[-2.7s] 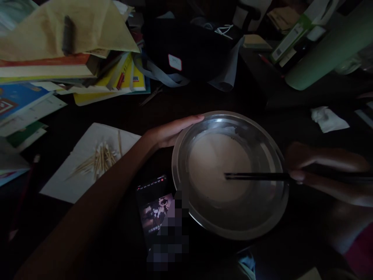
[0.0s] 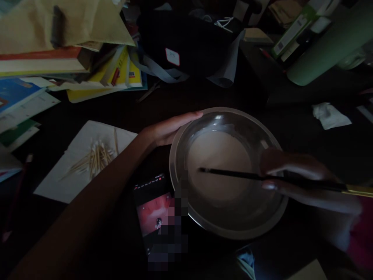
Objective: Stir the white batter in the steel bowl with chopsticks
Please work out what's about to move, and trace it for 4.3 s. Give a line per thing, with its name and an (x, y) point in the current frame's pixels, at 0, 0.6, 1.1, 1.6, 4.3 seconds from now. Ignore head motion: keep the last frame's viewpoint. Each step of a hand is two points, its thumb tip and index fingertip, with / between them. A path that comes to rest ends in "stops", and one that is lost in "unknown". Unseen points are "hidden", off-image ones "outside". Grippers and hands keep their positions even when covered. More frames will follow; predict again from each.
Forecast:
pair of black chopsticks: (268, 179) (273, 169) (272, 169) (273, 169) (285, 169)
right hand: (266, 183)/(264, 178) (268, 172)/(265, 166) (267, 172)/(267, 167) (267, 173)/(264, 166) (284, 163)/(282, 165)

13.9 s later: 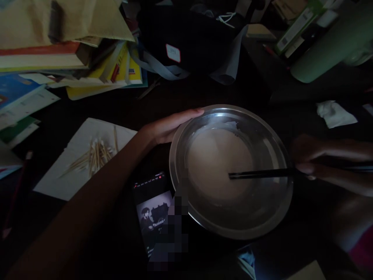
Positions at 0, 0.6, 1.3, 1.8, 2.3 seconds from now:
pair of black chopsticks: (292, 172) (290, 175) (275, 174) (286, 179) (289, 176)
right hand: (291, 172)/(289, 173) (297, 173)/(296, 175) (275, 176)/(274, 175) (289, 174)/(290, 178) (294, 176)/(290, 179)

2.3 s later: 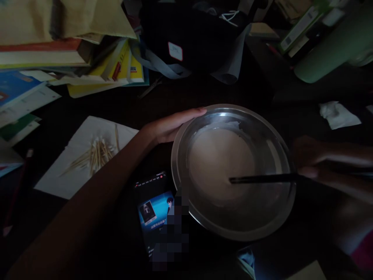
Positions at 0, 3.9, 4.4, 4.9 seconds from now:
pair of black chopsticks: (293, 177) (280, 159) hidden hidden
right hand: (298, 177)/(294, 181) (277, 160)/(276, 159) unknown

